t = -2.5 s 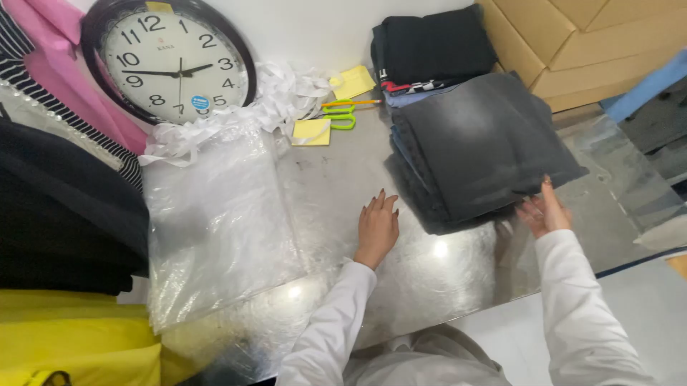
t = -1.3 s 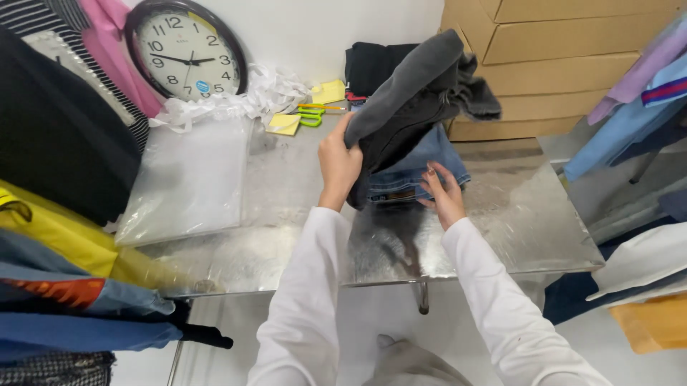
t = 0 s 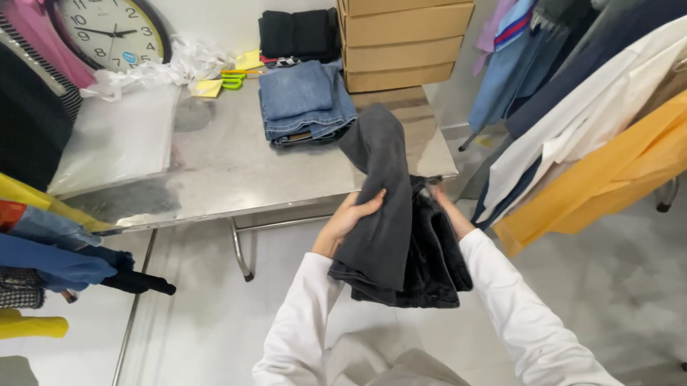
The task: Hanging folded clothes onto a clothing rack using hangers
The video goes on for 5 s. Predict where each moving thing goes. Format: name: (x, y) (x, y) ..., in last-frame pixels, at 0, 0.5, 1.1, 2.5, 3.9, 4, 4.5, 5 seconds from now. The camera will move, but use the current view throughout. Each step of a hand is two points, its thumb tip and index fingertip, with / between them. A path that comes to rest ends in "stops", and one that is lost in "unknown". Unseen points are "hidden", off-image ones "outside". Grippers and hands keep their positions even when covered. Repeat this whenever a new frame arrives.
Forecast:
black jeans: (395, 220) (362, 235) (425, 217) (392, 240) (600, 295) (589, 273) (593, 233) (598, 224)
left hand: (390, 196)/(389, 196) (320, 182)/(317, 183) (438, 274)/(419, 187) (361, 149)/(348, 138) (652, 129)/(672, 113) (647, 107)/(664, 91) (663, 96)/(679, 83) (661, 99)/(674, 88)
right hand: (434, 179)/(417, 186) (453, 235)/(454, 220) (453, 147)/(442, 154) (433, 153)/(423, 138) outside (672, 340)/(675, 329) outside outside

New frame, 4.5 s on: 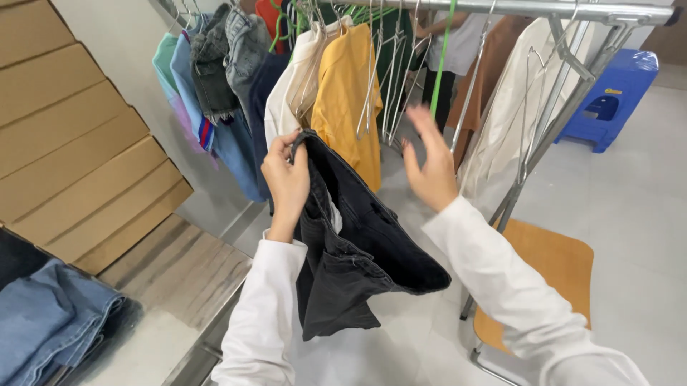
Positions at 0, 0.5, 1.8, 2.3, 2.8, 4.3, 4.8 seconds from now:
black jeans: (349, 247) (349, 236) (335, 287) (333, 301) (331, 298) (250, 313) (273, 312)
green plastic hanger: (440, 64) (448, 56) (328, 109) (290, 124) (286, 132) (361, 205) (351, 200)
left hand: (299, 144)/(298, 133) (305, 142)/(304, 132) (298, 214)/(292, 192) (292, 254)/(286, 240) (276, 222)/(281, 214) (224, 208)/(227, 209) (217, 199)/(221, 201)
right hand: (408, 143)/(407, 109) (434, 112)/(437, 102) (331, 196)/(329, 190) (307, 208)/(304, 203) (311, 214)/(307, 205) (447, 215)/(429, 232) (429, 216)/(429, 247)

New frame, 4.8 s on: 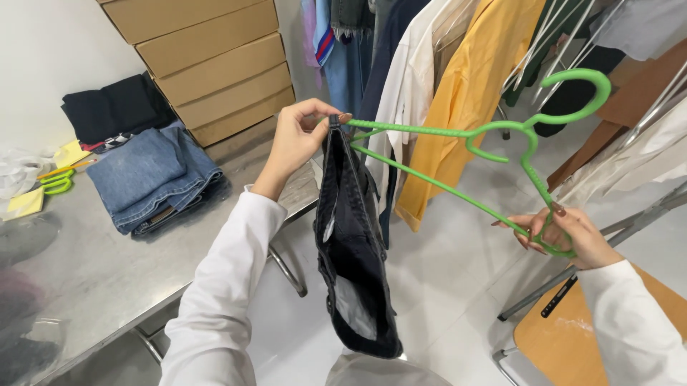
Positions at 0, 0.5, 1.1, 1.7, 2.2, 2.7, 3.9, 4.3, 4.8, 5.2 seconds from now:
black jeans: (354, 241) (365, 240) (340, 204) (357, 216) (363, 218) (379, 230) (414, 230) (410, 232) (431, 248) (483, 269)
green plastic hanger: (483, 161) (480, 152) (411, 98) (377, 103) (373, 103) (379, 117) (419, 128) (415, 130) (508, 147) (590, 190)
left hand: (340, 115)/(342, 118) (330, 94)/(342, 96) (266, 72)/(282, 69) (235, 96)/(245, 96) (242, 111)/(248, 116) (263, 123)/(269, 128) (293, 168)/(304, 175) (295, 160)/(314, 159) (381, 119)/(388, 117) (491, 120)/(490, 117)
right hand: (551, 210)/(531, 243) (562, 191)/(521, 208) (440, 226)/(435, 220) (523, 184)/(529, 164) (528, 174)/(525, 155) (511, 162)/(515, 177) (579, 139)/(560, 148) (566, 148)/(533, 158) (638, 240)/(590, 213) (662, 327)/(645, 299)

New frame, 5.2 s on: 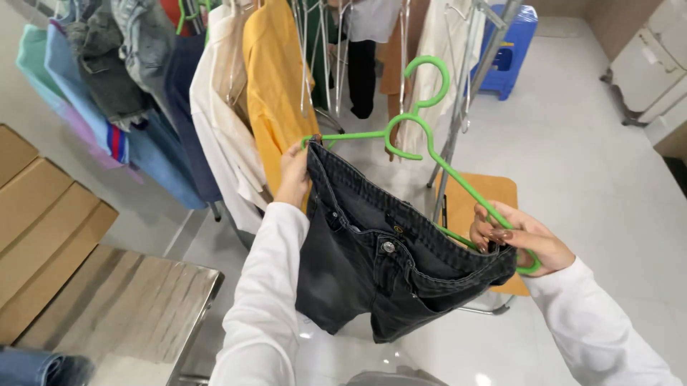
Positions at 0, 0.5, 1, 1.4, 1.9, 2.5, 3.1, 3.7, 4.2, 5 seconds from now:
black jeans: (386, 257) (440, 287) (407, 265) (389, 215) (372, 160) (381, 199) (373, 204) stops
green plastic hanger: (408, 161) (448, 175) (411, 152) (396, 71) (377, 22) (368, 35) hidden hidden hidden hidden
light blue jeans: (38, 367) (38, 367) (38, 367) (38, 367) (38, 367) (38, 367) (38, 367) (38, 367) outside outside
left hand: (315, 141)/(313, 139) (344, 146)/(340, 146) (377, 162)/(376, 155) (354, 124)/(363, 129) (358, 84)/(362, 91) (362, 122)/(367, 114) (139, 371)/(147, 364) outside outside outside
right hand: (498, 234)/(480, 219) (527, 270)/(512, 252) (417, 229)/(417, 207) (384, 132)/(387, 113) (371, 73)/(373, 60) (366, 84)/(382, 51) (179, 261)/(156, 257) (7, 377)/(48, 366) outside outside

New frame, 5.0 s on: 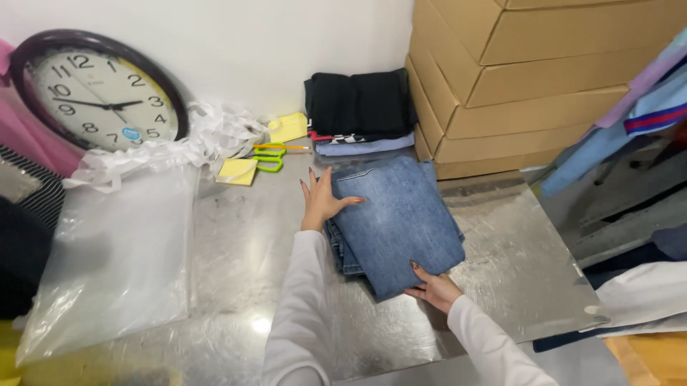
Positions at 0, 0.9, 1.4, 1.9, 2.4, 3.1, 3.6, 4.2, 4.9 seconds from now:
light blue jeans: (395, 225) (518, 263) (633, 376) outside outside outside outside outside outside
left hand: (365, 201)/(330, 167) (430, 255)/(422, 234) outside/(506, 356) outside outside outside outside outside outside
right hand: (412, 263)/(409, 257) (564, 278)/(510, 266) (670, 346)/(646, 335) outside outside outside outside outside outside

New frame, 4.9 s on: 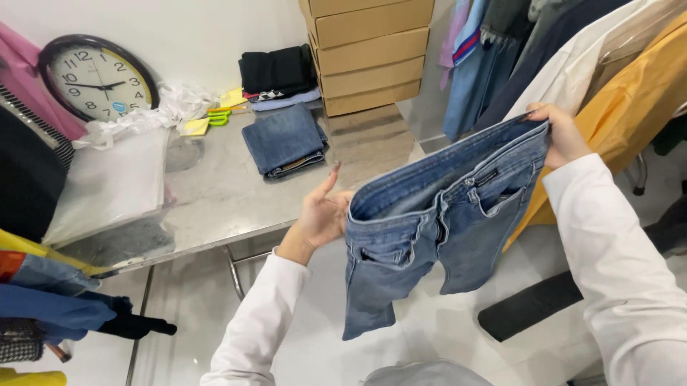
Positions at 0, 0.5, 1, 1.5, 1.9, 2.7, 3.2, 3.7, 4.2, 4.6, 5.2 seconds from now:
light blue jeans: (440, 214) (508, 233) (593, 247) (628, 244) (632, 243) (619, 241) (615, 233) (614, 246) (535, 229) (453, 211) (414, 210)
silver wire hanger: hidden hidden outside outside outside outside outside outside outside (607, 189) (542, 170)
left hand: (336, 171)/(362, 210) (425, 158)/(429, 152) (585, 115)/(611, 114) (667, 115)/outside (654, 117)/(680, 119) (645, 129)/(672, 130) (641, 119)/(663, 120) (660, 127)/(681, 129) (520, 123)/(535, 124) (435, 117)/(445, 117) (382, 120)/(391, 118)
right hand: (531, 117)/(539, 123) (675, 191)/(669, 190) outside outside outside outside outside outside outside outside (651, 216)/(620, 227)

